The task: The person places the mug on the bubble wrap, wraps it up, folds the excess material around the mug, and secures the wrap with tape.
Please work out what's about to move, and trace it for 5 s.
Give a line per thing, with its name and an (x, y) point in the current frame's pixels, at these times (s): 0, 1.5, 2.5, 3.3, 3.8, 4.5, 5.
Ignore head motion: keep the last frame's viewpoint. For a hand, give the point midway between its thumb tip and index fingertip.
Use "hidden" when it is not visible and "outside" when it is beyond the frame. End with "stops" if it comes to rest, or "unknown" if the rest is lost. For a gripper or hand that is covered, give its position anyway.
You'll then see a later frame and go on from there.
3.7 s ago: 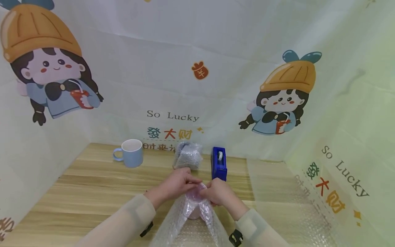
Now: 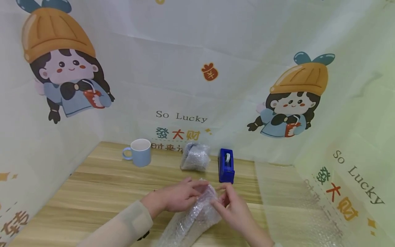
bubble wrap sheet: (194, 220) (200, 218) (201, 216) (201, 216) (204, 209) (208, 207) (204, 207)
left hand: (197, 192) (202, 193) (202, 193) (202, 199) (201, 197) (204, 197) (202, 189)
right hand: (207, 193) (207, 196) (196, 241) (198, 243) (205, 197) (206, 195) (205, 194)

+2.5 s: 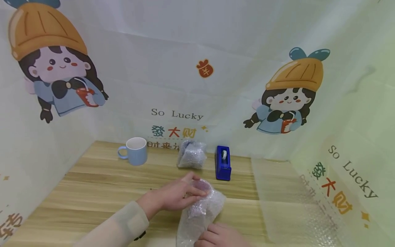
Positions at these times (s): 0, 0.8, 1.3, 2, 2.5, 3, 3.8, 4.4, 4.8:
bubble wrap sheet: (197, 214) (198, 214) (201, 207) (205, 205) (201, 205) (199, 205) (195, 205) (198, 204) (200, 204)
right hand: (193, 239) (195, 240) (202, 195) (202, 192) (201, 191) (201, 190) (194, 195) (198, 189) (202, 194)

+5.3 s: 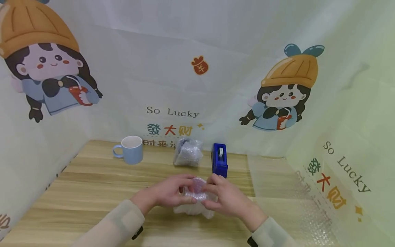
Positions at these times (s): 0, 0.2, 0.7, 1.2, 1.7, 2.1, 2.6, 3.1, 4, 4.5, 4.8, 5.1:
strip of clear tape: hidden hidden hidden hidden hidden hidden hidden (222, 157) (222, 158) (222, 160) (223, 164) (224, 171)
right hand: (197, 191) (197, 189) (214, 164) (221, 153) (219, 158) (218, 158) (216, 157) (216, 153) (216, 159) (219, 166) (221, 170) (217, 178)

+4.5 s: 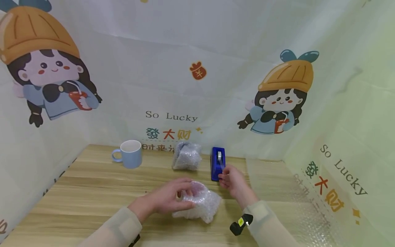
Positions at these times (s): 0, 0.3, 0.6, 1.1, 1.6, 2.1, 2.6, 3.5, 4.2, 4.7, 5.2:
strip of clear tape: (221, 163) (222, 167) (223, 174) (221, 173) (220, 172) (221, 172) (220, 173) (220, 172) (210, 178) (197, 186) (195, 190)
right hand: (218, 169) (220, 173) (216, 182) unknown

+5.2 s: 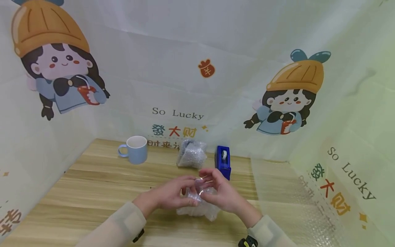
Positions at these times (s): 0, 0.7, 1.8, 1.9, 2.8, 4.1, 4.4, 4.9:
strip of clear tape: (200, 188) (200, 182) (201, 171) (201, 171) (198, 180) (196, 182) hidden hidden
right hand: (195, 179) (198, 175) (199, 161) (199, 162) (196, 172) (194, 177) (198, 172) (215, 182)

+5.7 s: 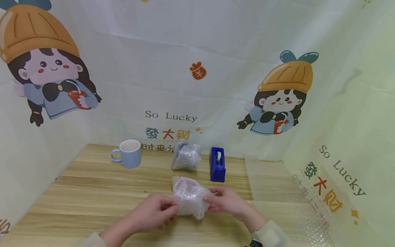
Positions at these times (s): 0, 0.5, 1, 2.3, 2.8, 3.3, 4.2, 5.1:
pink mug: (189, 196) (163, 184) (155, 167) (160, 156) stops
bubble wrap sheet: (190, 199) (163, 185) (155, 168) (160, 158) stops
bubble wrap sheet: (288, 204) (288, 204) (288, 204) (288, 204) (288, 204) (286, 204) (289, 192) (224, 190)
left hand: (176, 204) (161, 193) (155, 175) (154, 167) (159, 176) (162, 180) (161, 179) (144, 168)
right hand: (200, 189) (175, 180) (170, 169) (187, 168) (242, 168) (265, 183) (252, 182) (218, 220)

